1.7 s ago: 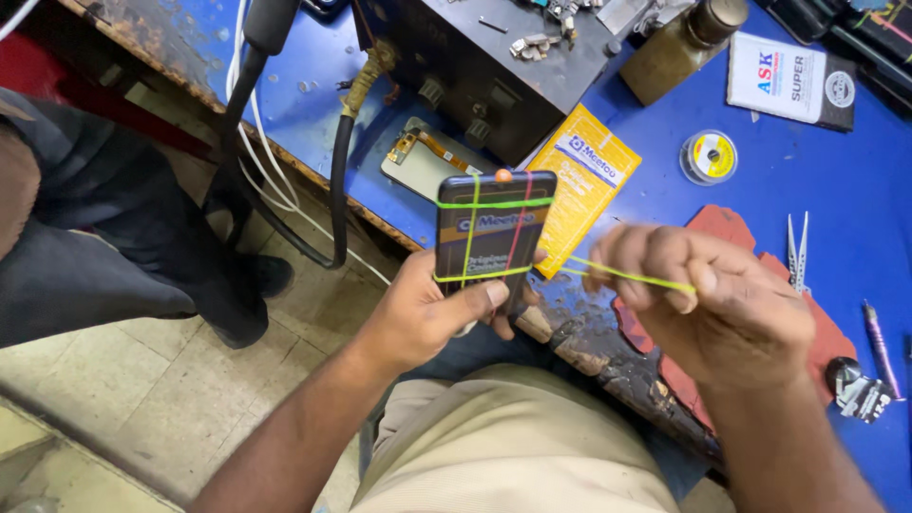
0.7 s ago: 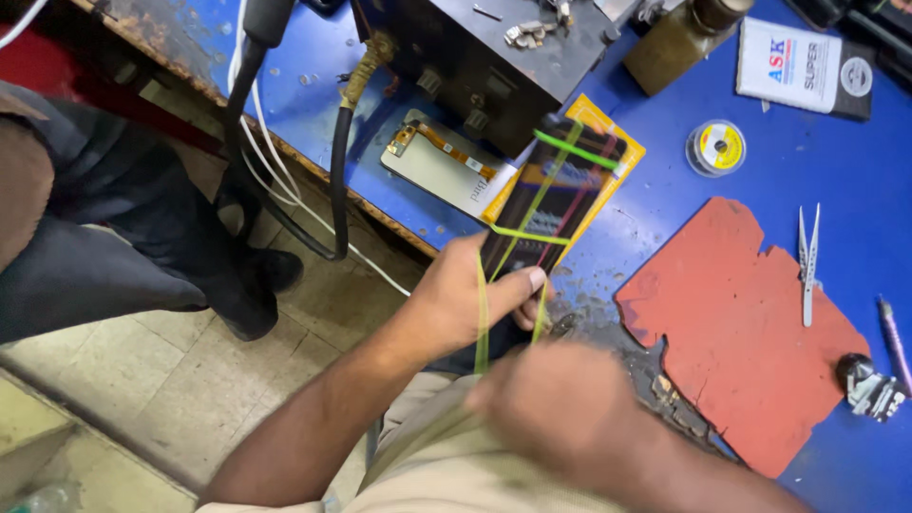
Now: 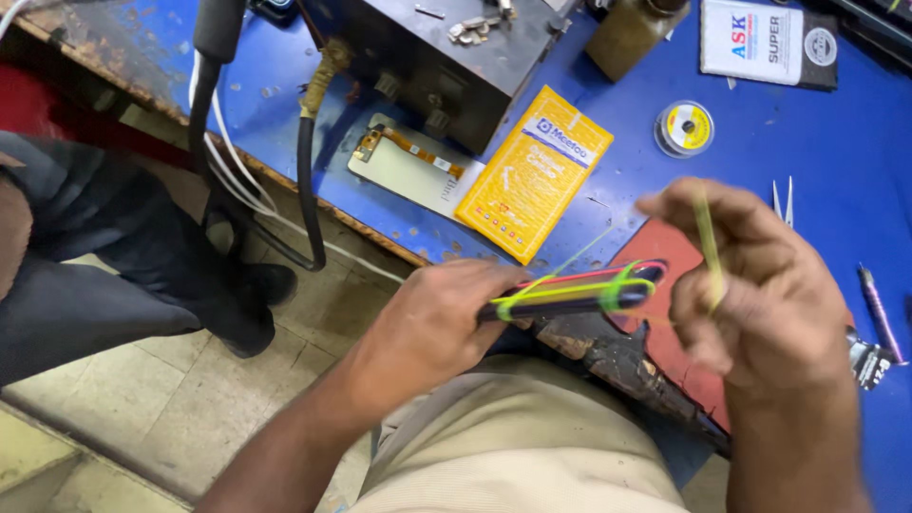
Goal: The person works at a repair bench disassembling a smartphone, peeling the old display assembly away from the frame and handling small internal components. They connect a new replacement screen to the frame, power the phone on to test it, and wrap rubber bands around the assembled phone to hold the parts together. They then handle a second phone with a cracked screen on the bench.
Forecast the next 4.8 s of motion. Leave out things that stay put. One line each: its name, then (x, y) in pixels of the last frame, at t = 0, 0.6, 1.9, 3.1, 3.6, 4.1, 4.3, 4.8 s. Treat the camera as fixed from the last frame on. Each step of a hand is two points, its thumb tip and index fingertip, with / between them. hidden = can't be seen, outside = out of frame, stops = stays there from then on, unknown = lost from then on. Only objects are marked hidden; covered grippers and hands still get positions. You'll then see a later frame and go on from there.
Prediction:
black smartphone with Meetoo screen film: (556, 296) (491, 229) (522, 208) (524, 248) (454, 234) (425, 234) (465, 256) (528, 284)
yellow-green rubber band: (707, 242) (580, 300) (488, 269) (502, 303) (466, 279) (445, 273) (472, 304) (520, 334)
white charging cable: (349, 258) (349, 258) (342, 266) (341, 264) (319, 256) (273, 220) (315, 242) (338, 264)
left hand: (507, 314)/(518, 284) (515, 299)/(526, 272) (444, 228)/(516, 253) (511, 274)/(534, 237) (451, 262)/(485, 227) (444, 250)/(464, 209) (462, 282)/(479, 218) (519, 320)/(544, 237)
right hand: (689, 308)/(665, 249) (698, 295)/(690, 336) (553, 298)/(547, 285) (547, 268)/(561, 227) unknown

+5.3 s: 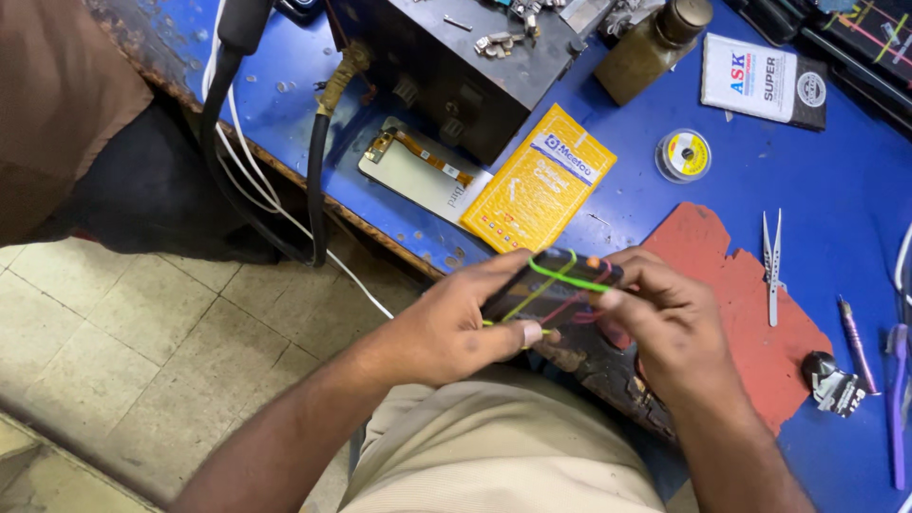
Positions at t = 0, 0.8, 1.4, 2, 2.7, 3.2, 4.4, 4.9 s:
black smartphone with Meetoo screen film: (544, 296) (549, 305) (567, 325) (522, 296) (514, 299) (512, 306) (502, 275) (505, 272)
yellow-green rubber band: hidden hidden hidden (488, 344) (484, 347) (481, 355) (482, 327) (485, 324)
pink rubber band: hidden (557, 322) (630, 285) (549, 271) (532, 274) (529, 283) (512, 245) (515, 241)
white charging cable: (349, 274) (339, 280) (385, 263) (360, 278) (361, 277) (355, 279) (356, 272) (353, 272)
left hand: (536, 335)/(566, 286) (539, 332)/(538, 322) (566, 345)/(595, 310) (511, 236)/(565, 244) (487, 213)/(560, 261) (500, 230)/(560, 277) (461, 190)/(534, 206) (465, 188)/(540, 211)
right hand: (610, 302)/(597, 292) (602, 333)/(617, 322) (643, 337)/(619, 272) (612, 295)/(620, 282) (591, 287)/(629, 259) (592, 291)/(637, 277) (615, 318)/(635, 280) (585, 328)/(593, 295)

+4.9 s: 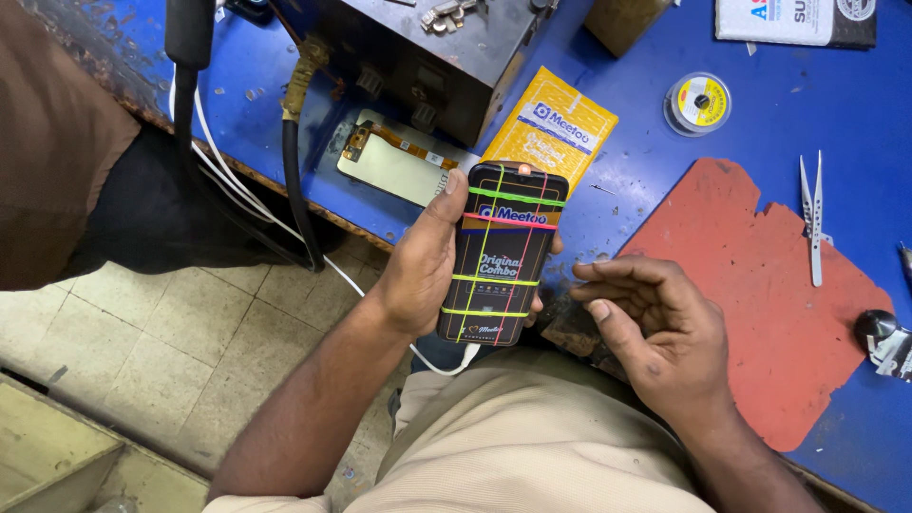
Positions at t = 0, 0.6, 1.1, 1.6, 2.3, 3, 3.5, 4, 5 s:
black smartphone with Meetoo screen film: (502, 256) (504, 256) (506, 256) (519, 261) (513, 286) (499, 287) (505, 288) (525, 277) (538, 161)
yellow-green rubber band: (484, 313) (486, 311) (486, 309) (497, 310) (481, 323) (467, 327) (470, 326) (499, 322) (515, 198)
pink rubber band: (509, 222) (517, 224) (520, 224) (531, 227) (503, 249) (474, 250) (481, 251) (529, 243) (545, 113)
white charging cable: (342, 274) (343, 274) (334, 271) (350, 273) (374, 274) (376, 271) (378, 269) (363, 273) (333, 260)
left hand: (448, 172)/(535, 185) (460, 167)/(548, 180) (471, 169)/(554, 175) (491, 172)/(562, 181) (484, 206)/(532, 228) (463, 209)/(519, 238) (475, 209)/(525, 243) (522, 193)/(578, 191) (428, 254)/(427, 218)
right hand: (599, 305)/(605, 269) (594, 304)/(597, 268) (601, 298)/(603, 262) (621, 277)/(625, 239) (564, 260)/(553, 201) (535, 270)/(528, 207) (542, 265)/(533, 209) (552, 258)/(538, 206) (560, 124)/(581, 80)

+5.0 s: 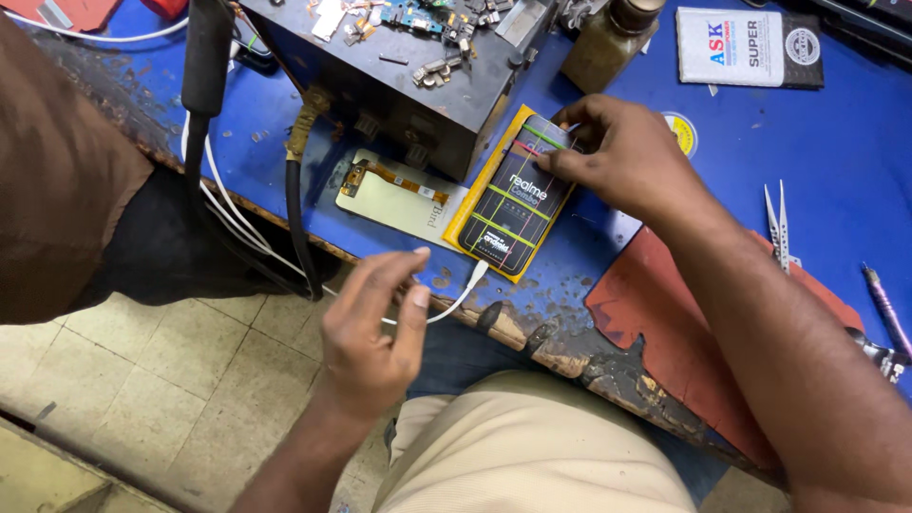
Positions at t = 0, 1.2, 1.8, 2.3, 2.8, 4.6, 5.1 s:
white charging cable: (335, 292) (389, 292) stops
crumpled black and white glue tube: (881, 356) (871, 370) outside stops
metal tweezers: (778, 228) (778, 228) (783, 247) (773, 129) stops
left hand: (423, 284)/(422, 250) (577, 307)/(615, 293) (781, 220)/(793, 217) (690, 186)/(732, 130) (659, 370)/(682, 344) (606, 396)/(620, 378) (674, 439)/(701, 406)
right hand: (542, 161)/(560, 121) (846, 388)/(885, 345) (911, 425)/outside (717, 508)/(727, 498) (705, 421)/(726, 401) (698, 414)/(713, 402) outside

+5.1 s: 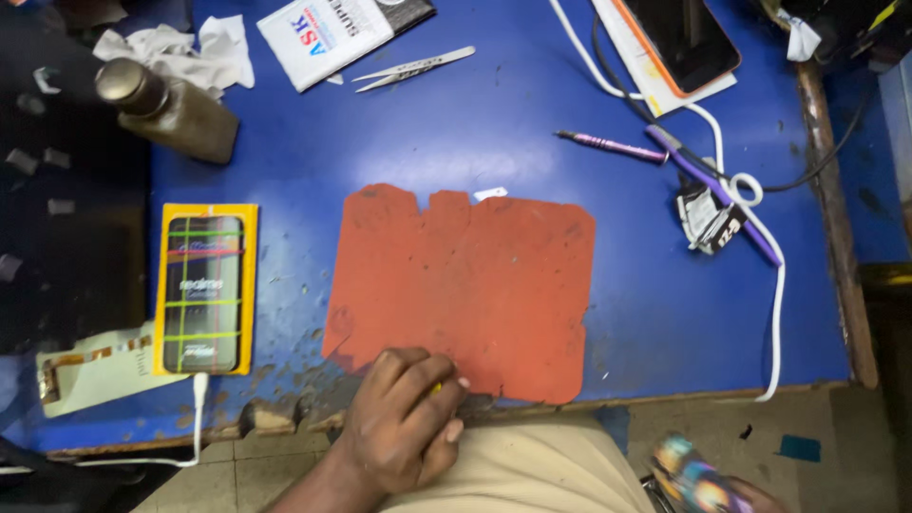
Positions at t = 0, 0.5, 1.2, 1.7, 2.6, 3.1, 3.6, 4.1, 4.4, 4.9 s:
clear wire spool with yellow label: hidden outside (384, 452) (386, 392) hidden hidden hidden hidden hidden (389, 231)
smartphone with cracked screen: (698, 477) (442, 295) (441, 304) (441, 304) (441, 304) (441, 304) (444, 305) (477, 319) (470, 320) (466, 325)
left hand: (458, 421)/(458, 380) outside (405, 482)/(399, 453) (399, 404)/(397, 344) (347, 374)/(343, 339) (327, 359)/(340, 334) (391, 383)/(360, 348) (387, 301)/(391, 287) (442, 273)/(453, 230) (416, 260)/(422, 221)
right hand: (692, 472)/(703, 451) (509, 305)/(489, 289) (519, 470)/(516, 490) (767, 357)/(737, 418) (514, 356)/(510, 334) (495, 352)/(505, 328) (493, 346)/(467, 252) (518, 372)/(535, 309) (508, 396)/(506, 343) (697, 295)/(717, 289)

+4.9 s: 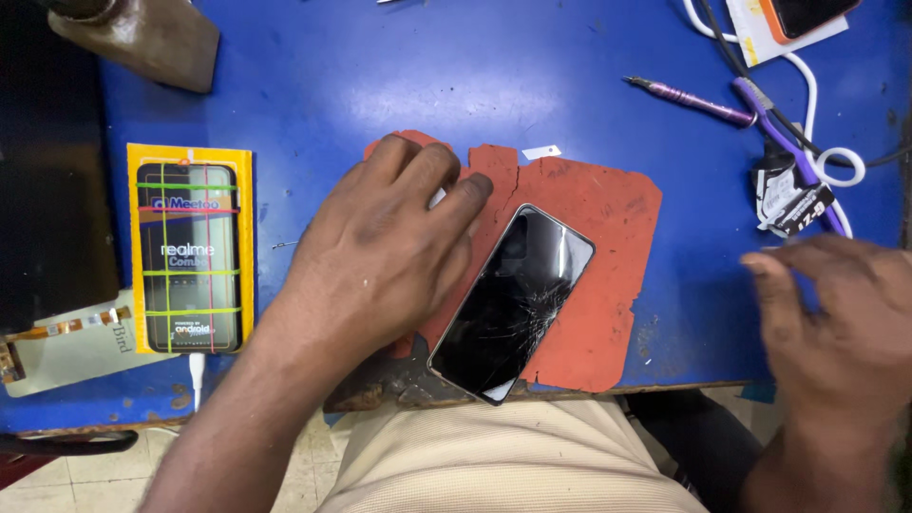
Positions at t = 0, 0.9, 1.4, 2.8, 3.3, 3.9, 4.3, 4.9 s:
clear wire spool with yellow label: (436, 195) hidden hidden hidden (445, 198) (451, 205) stops
small silver blade: (542, 151) (542, 151) (550, 123) (555, 210) (545, 209) (539, 212) stops
left hand: (465, 231)/(477, 185) (464, 232)/(464, 191) (468, 235)/(473, 175) (463, 253)/(493, 198) (482, 257)/(501, 202) (480, 265)/(498, 209) stops
right hand: (758, 276)/(781, 272) (664, 231)/(675, 234) (565, 114)/(566, 103) (502, 430)/(451, 382) (479, 439)/(441, 387) (481, 444)/(449, 392) stops

